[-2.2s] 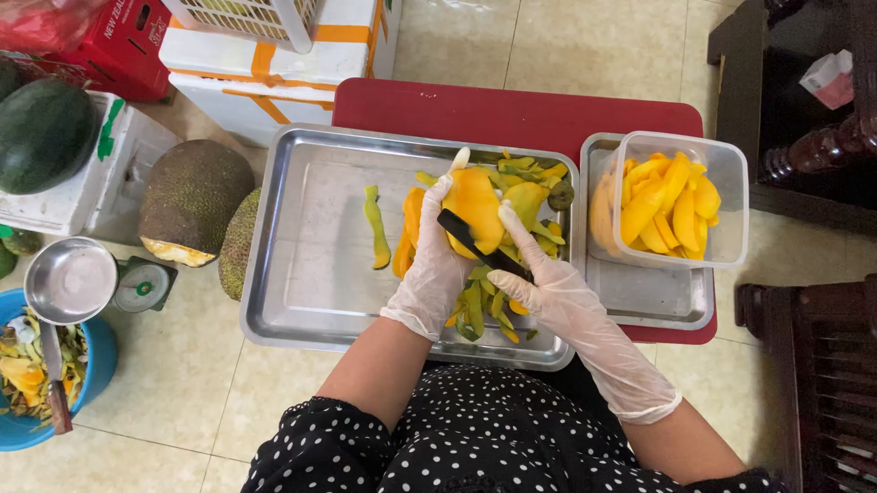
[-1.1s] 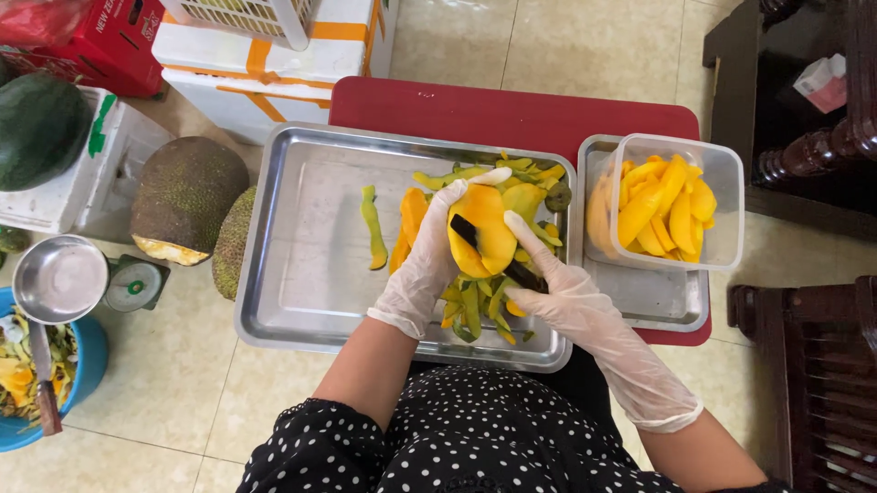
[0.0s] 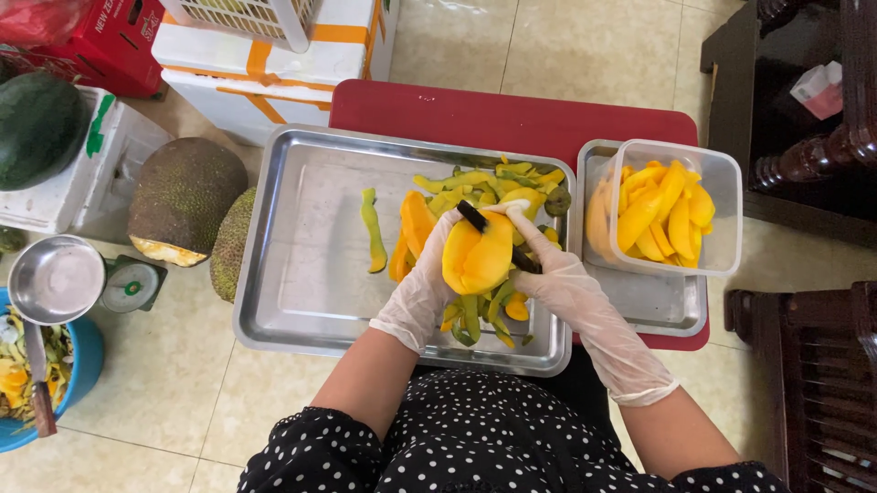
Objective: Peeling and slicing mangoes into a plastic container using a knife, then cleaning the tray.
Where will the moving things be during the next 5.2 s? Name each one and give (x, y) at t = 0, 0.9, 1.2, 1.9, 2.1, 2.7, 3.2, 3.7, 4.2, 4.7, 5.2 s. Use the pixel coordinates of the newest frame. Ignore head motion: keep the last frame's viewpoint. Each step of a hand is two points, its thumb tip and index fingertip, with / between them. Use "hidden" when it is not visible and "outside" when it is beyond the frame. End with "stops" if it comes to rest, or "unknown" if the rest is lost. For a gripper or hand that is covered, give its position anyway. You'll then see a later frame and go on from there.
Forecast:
black-bladed knife: (510, 248) (499, 226) (496, 219) (539, 261) (546, 243) (731, 238) (738, 225) (746, 198) (768, 180) (529, 246) (530, 250)
peeled mango: (477, 252) (477, 267) (481, 274) (486, 259) (480, 260) (485, 241) (484, 240) (487, 241) (491, 236) (487, 191) (494, 182)
long mango slice: hidden hidden hidden (501, 252) (512, 249) (694, 194) (699, 211) (723, 216) (701, 220) stops
left hand: (483, 193)/(512, 203) (490, 223)/(503, 233) (492, 232)/(516, 246) (485, 221)/(504, 215) (477, 212)/(489, 219) (463, 207)/(477, 188) (456, 202)/(475, 198) (461, 204)/(479, 200) (466, 196)/(482, 180) (471, 161)/(465, 140) (470, 157)/(466, 147)
right hand: (509, 273)/(513, 213) (501, 258)/(505, 218) (522, 254)/(513, 201) (515, 259)/(529, 213) (527, 261)/(538, 212) (707, 215)/(752, 160) (714, 222)/(757, 174) (736, 232)/(782, 173) (741, 209)/(801, 158) (540, 276)/(548, 219) (531, 263)/(527, 222)

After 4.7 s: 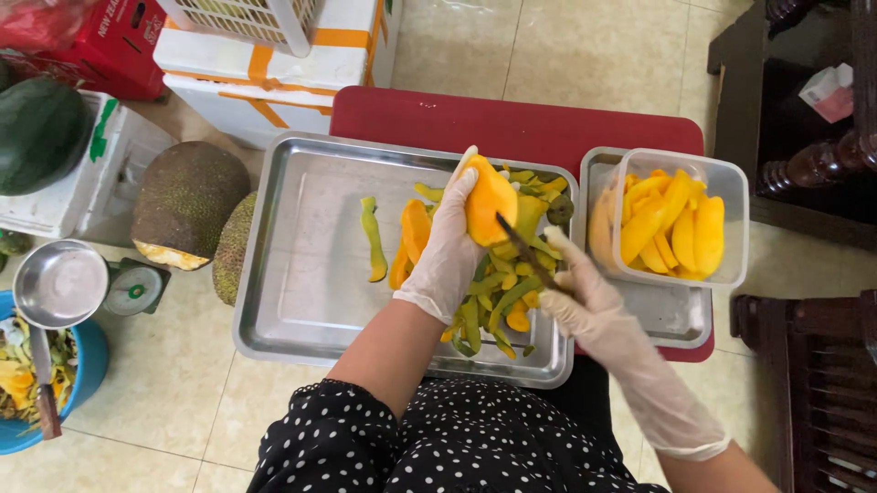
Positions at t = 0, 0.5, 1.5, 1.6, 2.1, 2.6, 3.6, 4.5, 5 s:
black-bladed knife: (532, 260) (533, 265) (524, 243) (522, 238) (521, 259) (518, 255) (535, 257) (530, 243) (525, 235)
peeled mango: (489, 201) (497, 193) (513, 195) (512, 196) (526, 211) (529, 239) (526, 246) (515, 255) (516, 250)
left hand: (473, 171)/(468, 150) (472, 167)/(469, 156) (501, 177)/(505, 171) (496, 168)/(496, 155) (526, 144)/(529, 134) (538, 195)/(544, 174) (528, 180)/(556, 178) (518, 181)/(553, 198) (469, 206)/(524, 202)
right hand: (543, 292)/(551, 232) (533, 279)/(530, 235) (525, 267)/(546, 213) (521, 262)/(546, 204) (525, 280)/(553, 201) (523, 284)/(541, 207) (521, 282)/(544, 210) (510, 266)/(525, 204) (525, 269)/(534, 209)

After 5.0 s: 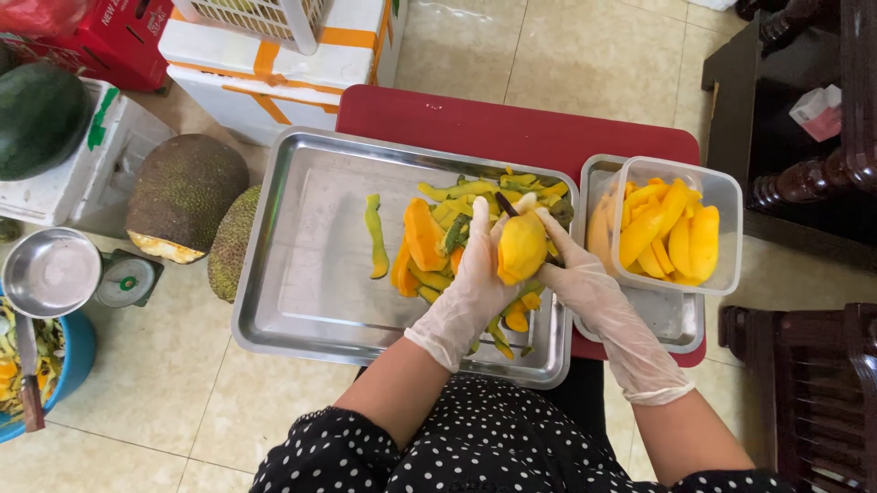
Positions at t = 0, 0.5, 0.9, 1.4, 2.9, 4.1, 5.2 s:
black-bladed knife: (532, 233) (546, 242) (541, 251) (537, 246) (571, 285) (720, 276) (542, 285)
peeled mango: (521, 248) (531, 258) (521, 262) (522, 267) (520, 259) (570, 226) (506, 203)
left hand: (476, 203)/(530, 201) (522, 239)/(544, 232) (522, 255)/(539, 225) (523, 252)/(530, 248) (526, 242)/(519, 205) (569, 199)/(564, 163) (489, 149)/(527, 138)
right hand: (531, 265)/(540, 208) (540, 275)/(542, 213) (549, 288)/(548, 217) (549, 281)/(545, 219) (542, 270)/(567, 232) (703, 260)/(737, 224) (545, 312)/(558, 251)

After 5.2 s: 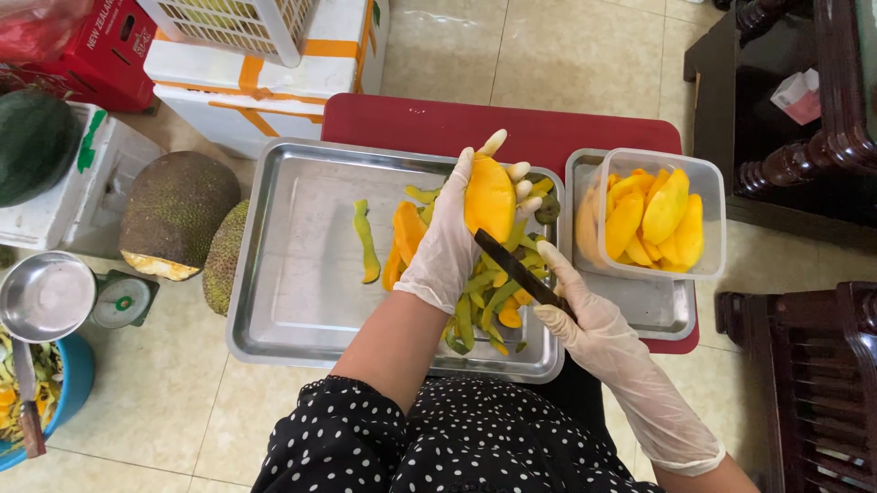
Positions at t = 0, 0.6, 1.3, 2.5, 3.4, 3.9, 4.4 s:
black-bladed knife: (528, 278) (527, 281) (523, 262) (529, 264) (515, 247) (532, 236) (530, 243)
peeled mango: (489, 200) (495, 203) (506, 215) (509, 235) (507, 254) (523, 257) (517, 259)
left hand: (469, 148)/(505, 135) (486, 148)/(516, 135) (493, 163)/(529, 146) (493, 185)/(520, 169) (501, 203)/(531, 193) (524, 254)/(530, 212) (525, 247)/(509, 223)
right hand: (532, 305)/(542, 244) (536, 309)/(545, 246) (528, 279)/(541, 224) (522, 287)/(535, 221) (516, 281)/(526, 219) (523, 271)/(542, 204) (534, 276)/(540, 210)

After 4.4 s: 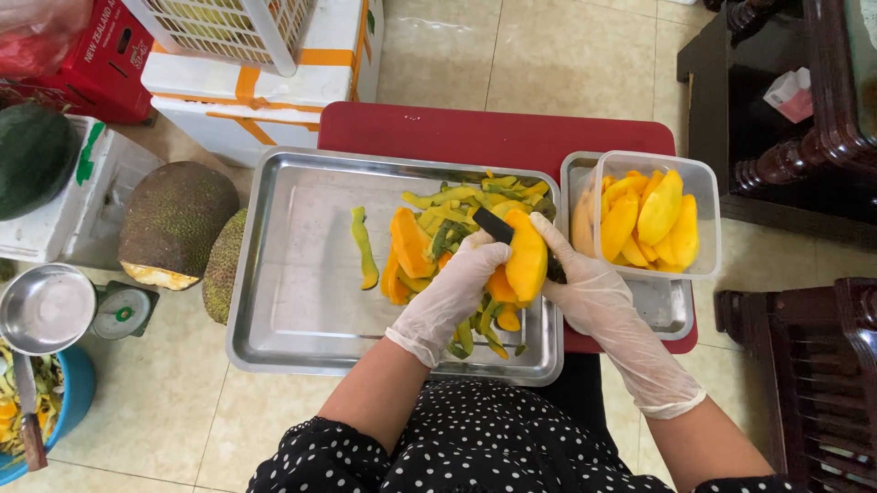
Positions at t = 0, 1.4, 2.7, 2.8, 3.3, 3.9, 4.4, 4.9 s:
black-bladed knife: (528, 246) (601, 230) (748, 211) (742, 211) (734, 213) (669, 158) (678, 163) (704, 249)
peeled mango: (515, 263) (504, 269) (478, 251) (476, 253) (481, 288) stops
broad mango slice: (526, 256) (520, 263) (716, 225) (712, 225) (679, 219) (655, 209) (683, 181) (676, 199)
left hand: (522, 251)/(507, 227) (526, 252)/(517, 225) (466, 239)/(463, 227) (465, 243)/(466, 229) (462, 263)/(456, 229) (444, 253)/(438, 219) (427, 246)/(424, 217) (463, 250)/(464, 215)
right hand: (532, 279)/(536, 214) (574, 239)/(584, 204) (719, 233)/(745, 201) (715, 232)/(738, 198) (707, 222)/(734, 191) (654, 183)/(696, 150) (672, 207)/(715, 153) (683, 209)/(711, 173)

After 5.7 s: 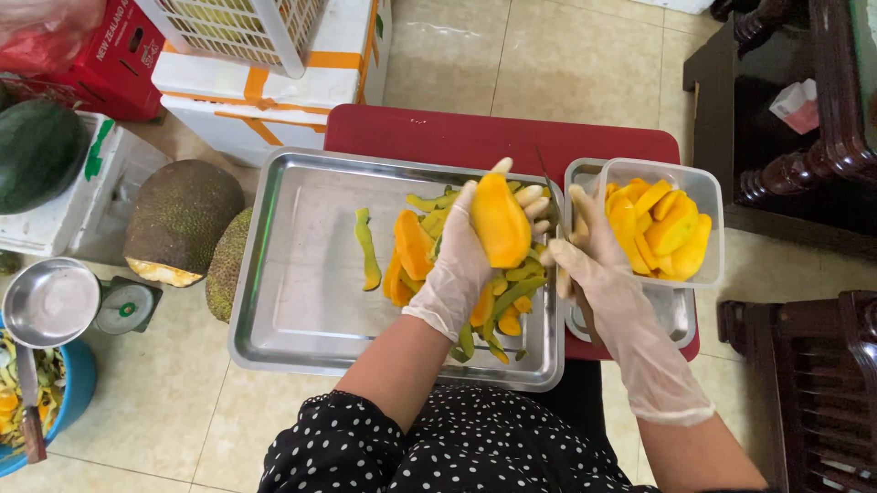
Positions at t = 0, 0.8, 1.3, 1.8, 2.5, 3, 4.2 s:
black-bladed knife: (567, 246) (515, 304) (509, 288) (511, 277) (514, 265) (514, 254) (505, 235)
broad mango slice: (500, 220) (467, 208) (476, 212) (496, 227) (508, 242) (515, 245) (510, 255)
left hand: (473, 177)/(504, 159) (430, 166)/(472, 148) (443, 169)/(483, 155) (463, 186)/(510, 171) (483, 203)/(499, 177) (505, 207)/(515, 180) (494, 220)/(497, 213)
right hand: (554, 242)/(574, 193) (515, 311)/(514, 267) (517, 308)/(530, 257) (513, 287)/(536, 237) (518, 300)/(541, 242) (514, 281)/(539, 222) (501, 272)/(523, 216)

